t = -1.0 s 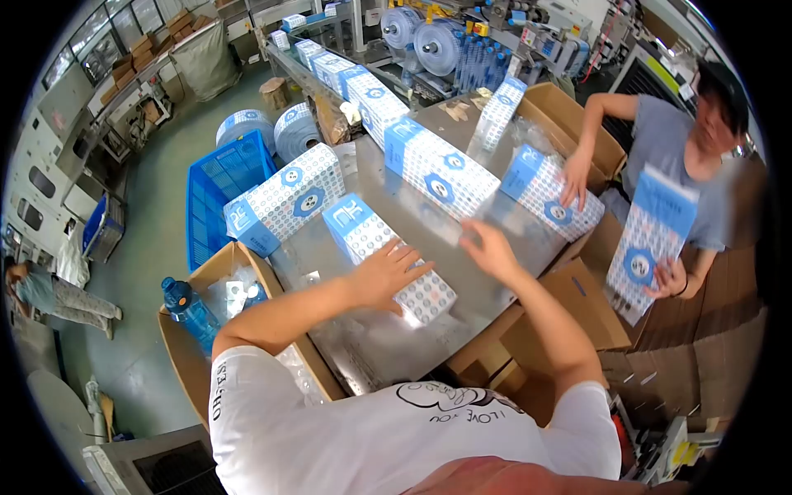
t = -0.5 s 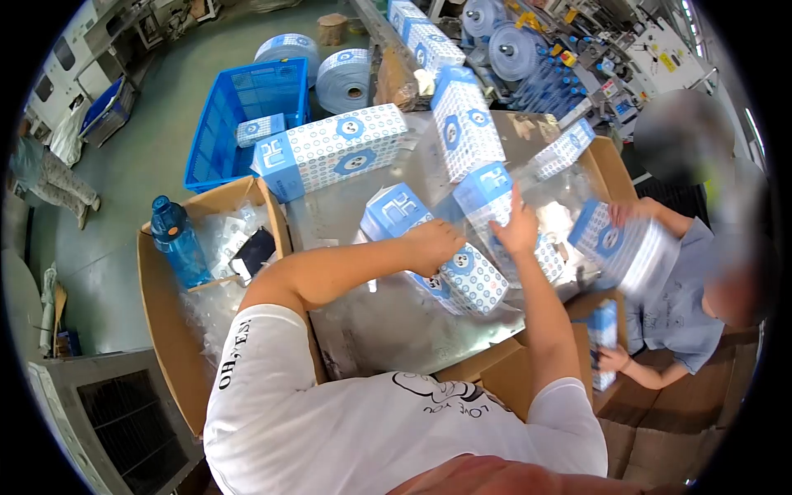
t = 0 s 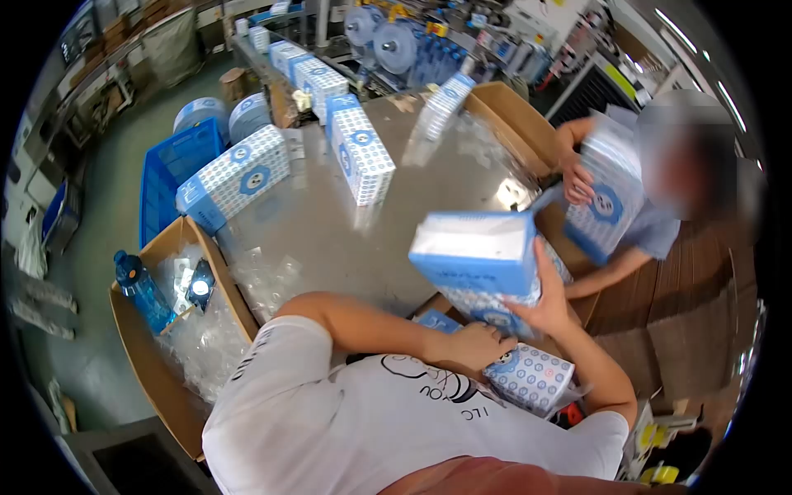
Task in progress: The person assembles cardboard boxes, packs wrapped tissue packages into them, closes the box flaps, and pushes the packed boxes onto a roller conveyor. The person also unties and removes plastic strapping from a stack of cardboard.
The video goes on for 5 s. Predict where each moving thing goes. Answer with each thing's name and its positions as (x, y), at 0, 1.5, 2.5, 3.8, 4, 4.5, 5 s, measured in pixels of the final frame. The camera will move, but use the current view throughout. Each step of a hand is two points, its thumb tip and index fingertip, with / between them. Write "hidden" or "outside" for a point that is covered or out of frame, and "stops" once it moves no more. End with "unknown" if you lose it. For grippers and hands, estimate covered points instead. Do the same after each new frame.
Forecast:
blue and white tissue package: (359, 150) (348, 247) (438, 376) stops
blue and white tissue package: (322, 84) (367, 191) (458, 339) (462, 344) stops
small card in clear wrapper: hidden hidden hidden (310, 270) (383, 296) hidden hidden
left hand: (475, 375)/(507, 341) (358, 263)/(375, 233) (425, 392)/(447, 371) (307, 265)/(309, 264) (381, 289)/(381, 284) (365, 299)/(356, 288) (460, 322)/(463, 318)
right hand: (505, 297)/(536, 239) (404, 222)/(405, 170) (454, 344)/(449, 319) (399, 294)/(395, 292) (444, 316)/(442, 311) (486, 371)/(486, 366) (507, 372)/(507, 365)

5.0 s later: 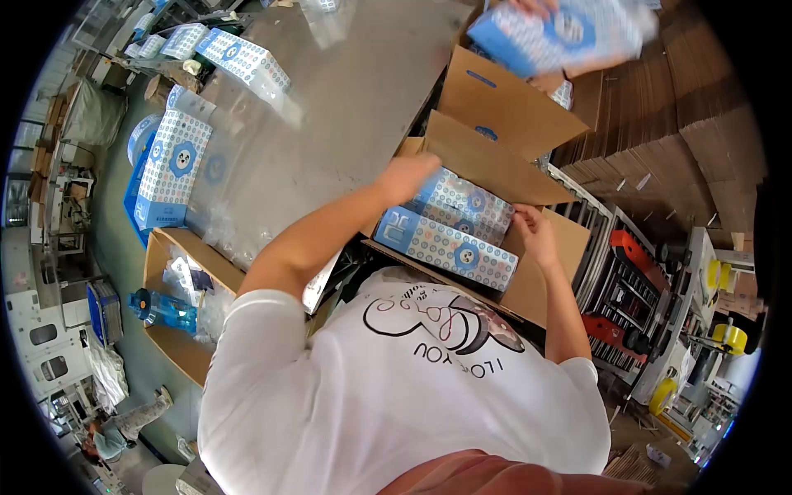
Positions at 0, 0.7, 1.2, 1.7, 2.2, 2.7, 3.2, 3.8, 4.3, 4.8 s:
cardboard box: (476, 223) (476, 223) (476, 223) (476, 223) (476, 223) (476, 223) (476, 223) (504, 238) (541, 241) (538, 240)
blue and white tissue package: (245, 63) (200, 87) (213, 160) (247, 168) (271, 190) (473, 191) (455, 221) (498, 239) hidden hidden
blue and white tissue package: hidden (182, 49) (236, 62) (338, 106) (331, 110) (436, 62) (471, 185) (517, 206) (517, 206) hidden
left hand: (428, 175)/(432, 169) (312, 182)/(314, 174) (252, 175)/(246, 136) (267, 184)/(262, 143) (270, 202)/(268, 167) (438, 207)/(467, 157) (446, 231)/(472, 205) (426, 175)/(414, 169) (510, 209)/(506, 205) (497, 192)/(497, 165)
right hand: (517, 217)/(515, 208) (247, 86)/(246, 47) (238, 88)/(235, 62) (336, 75)/(349, 77) (285, 134)/(256, 95) (396, 88)/outside (477, 214)/(480, 184) (593, 282)/(591, 289) (539, 294)/(565, 246) (577, 265)/(590, 258)

